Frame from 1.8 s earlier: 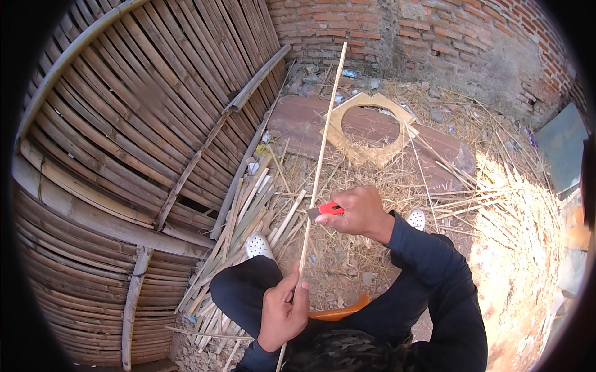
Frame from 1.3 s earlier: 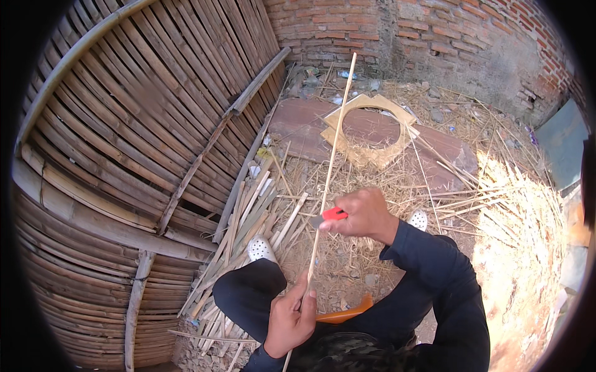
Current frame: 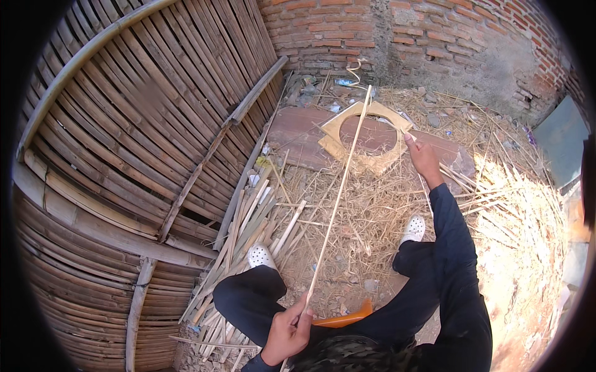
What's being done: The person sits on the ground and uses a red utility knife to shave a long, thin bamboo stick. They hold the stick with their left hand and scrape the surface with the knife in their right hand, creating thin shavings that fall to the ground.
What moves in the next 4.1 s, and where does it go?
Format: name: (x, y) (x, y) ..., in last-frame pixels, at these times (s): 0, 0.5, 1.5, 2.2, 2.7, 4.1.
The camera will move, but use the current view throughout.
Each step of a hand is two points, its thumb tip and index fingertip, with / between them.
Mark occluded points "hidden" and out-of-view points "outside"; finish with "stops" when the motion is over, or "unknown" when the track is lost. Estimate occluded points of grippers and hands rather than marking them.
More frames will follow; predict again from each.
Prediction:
long thin bamboo stick: (330, 231) (352, 238) (301, 219) (294, 173) (227, 121) (335, 206)
red utility knife: (413, 139) (395, 142) (394, 165) (338, 208) (367, 195) (362, 182)
left hand: (310, 313)/(309, 294) (320, 336)/(325, 320) (292, 293)/(304, 279) (294, 182)/(302, 168) (243, 171)/(208, 154) (330, 243)/(328, 235)
right hand: (406, 135)/(415, 156) (388, 139)/(393, 147) (388, 164)/(404, 180) (323, 217)/(329, 228) (356, 203)/(362, 201) (342, 186)/(340, 193)

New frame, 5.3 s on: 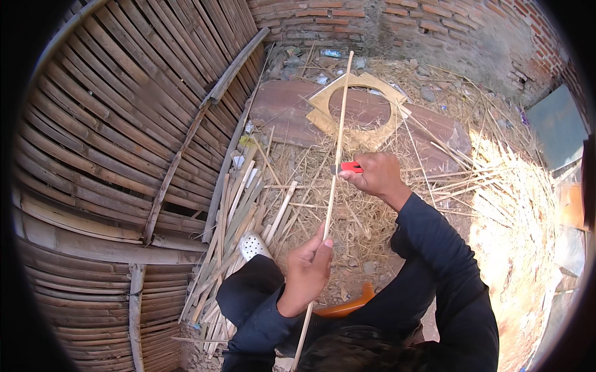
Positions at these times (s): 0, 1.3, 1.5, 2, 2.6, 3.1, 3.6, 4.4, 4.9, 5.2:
long thin bamboo stick: (330, 212) (334, 223) (333, 224) (306, 220) (316, 220) (323, 219) (313, 225) stops
red utility knife: (350, 167) (351, 182) (350, 173) (348, 191) (331, 218) (334, 223) (347, 207) (327, 231) (327, 218) (333, 201)
left hand: (331, 244)/(329, 223) (327, 266)/(331, 246) (330, 269)/(333, 248) (300, 275)/(306, 254) (311, 272)/(322, 253) (319, 283)/(329, 265) (313, 282)/(314, 259) stops
right hand: (338, 176)/(363, 170) (333, 197)/(357, 189) (339, 188)/(363, 173) (336, 199)/(357, 193) (320, 239)/(345, 218) (324, 222)/(345, 206) (335, 217)/(357, 205) (316, 256)/(342, 233) (316, 243)/(338, 222) (320, 221)/(345, 207)

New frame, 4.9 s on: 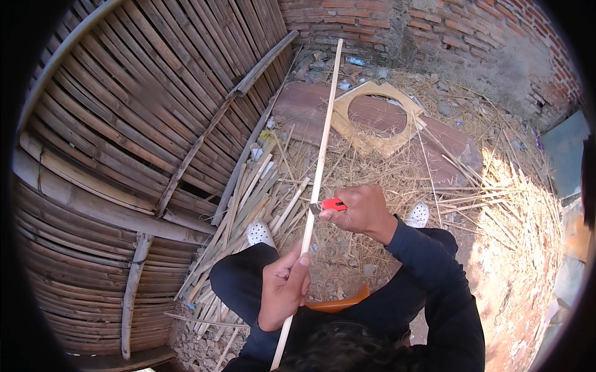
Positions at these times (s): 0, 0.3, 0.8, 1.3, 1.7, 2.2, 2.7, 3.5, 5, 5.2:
long thin bamboo stick: (314, 203) (317, 205) (327, 212) (318, 209) (319, 217) (318, 217) (311, 209) (296, 215) (311, 203) (312, 205)
red utility knife: (332, 205) (339, 190) (364, 159) (329, 230) (341, 188) (423, 116) (330, 202) (418, 119) (325, 221) (331, 200)
left hand: (307, 259)/(309, 238) (309, 260)/(312, 239) (318, 270)/(320, 250) (310, 261)/(309, 239) (313, 267)/(311, 244) (293, 289)/(292, 268) (306, 261)/(304, 238) (287, 287)/(287, 268) (304, 263)/(302, 240) (309, 263)/(305, 239)
right hand: (318, 225)/(342, 211) (324, 206)/(350, 198) (356, 162)/(372, 170) (317, 236)/(347, 220) (323, 209)/(350, 198) (404, 108)/(410, 131) (313, 224)/(341, 211) (393, 126)/(403, 145) (314, 234)/(338, 219) (318, 213)/(345, 201)

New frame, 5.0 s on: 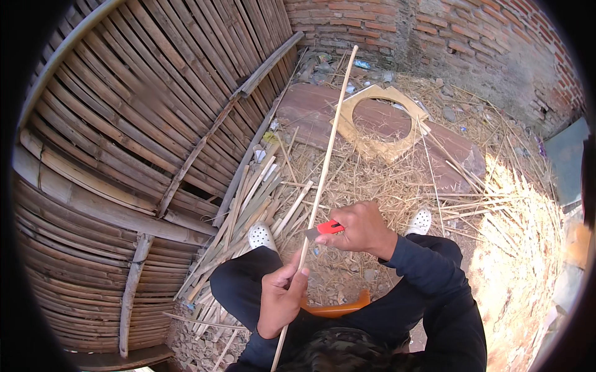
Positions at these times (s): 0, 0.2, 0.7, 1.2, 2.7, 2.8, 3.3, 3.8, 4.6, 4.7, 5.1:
long thin bamboo stick: (315, 209) (316, 212) (325, 213) (317, 209) (311, 207) (316, 206) (329, 210) (334, 220) (359, 226) (363, 226) (324, 212)
red utility knife: (328, 228) (334, 206) (408, 136) (327, 233) (350, 189) (341, 219) (347, 187) (358, 162) (407, 135) (401, 142) (373, 158)
left hand: (306, 270)/(304, 246) (311, 270)/(307, 245) (315, 296)/(314, 272) (307, 266)/(305, 242) (303, 264)/(301, 242) (309, 259)/(305, 237) (323, 266)/(320, 245) (323, 275)/(320, 251) (329, 304)/(330, 283) (330, 310)/(334, 290) (312, 273)/(323, 261)
right hand: (317, 241)/(341, 226) (321, 219)/(349, 208) (397, 122)/(406, 147) (315, 247)/(344, 230) (340, 194)/(361, 194) (328, 230)/(353, 218) (330, 208)/(355, 199) (337, 182)/(359, 181) (389, 127)/(402, 151) (388, 129)/(398, 155) (374, 158)/(376, 182)

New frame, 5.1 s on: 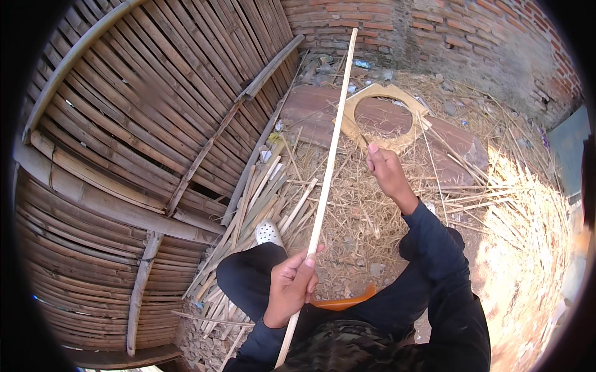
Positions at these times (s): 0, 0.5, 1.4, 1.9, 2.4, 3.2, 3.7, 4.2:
long thin bamboo stick: (323, 200) (321, 202) (322, 206) (338, 220) (313, 195) (319, 208) (290, 216) (316, 213)
red utility knife: (369, 149) (333, 224) (337, 204) (385, 125) (329, 218) (343, 175) (393, 132) (335, 184)
left hand: (312, 258)/(323, 248) (313, 245)/(325, 239) (318, 261)/(323, 249) (317, 279)/(324, 271) (310, 246)/(314, 234) (315, 255)/(319, 240) (292, 269)/(296, 256) (311, 270)/(315, 257)
right hand: (369, 148)/(373, 172) (321, 235)/(349, 219) (327, 205)/(353, 199) (373, 135)/(390, 147) (321, 225)/(347, 213) (330, 184)/(355, 177) (379, 124)/(393, 142) (324, 190)/(348, 185)

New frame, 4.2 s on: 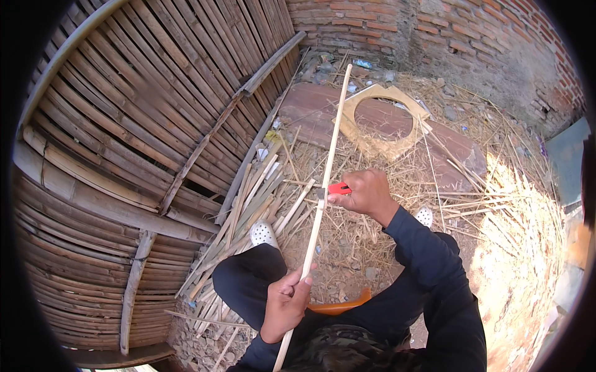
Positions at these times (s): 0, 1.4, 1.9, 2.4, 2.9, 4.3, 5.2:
long thin bamboo stick: (318, 219) (325, 204) (323, 217) (325, 220) (336, 237) (317, 226) (348, 251)
red utility knife: (337, 189) (349, 199) (337, 212) (339, 213) (400, 144) (329, 227) (401, 134)
left hand: (310, 278)/(315, 264) (325, 209)/(336, 208) (328, 229)/(335, 222) (327, 245)/(333, 233) (321, 294)/(329, 279) (316, 267)/(322, 251) (330, 302)/(339, 290)
right hand: (325, 195)/(350, 190) (335, 208)/(362, 201) (328, 213)/(356, 207) (331, 211)/(357, 206) (383, 142)/(397, 159) (320, 229)/(342, 215) (391, 136)/(408, 139)

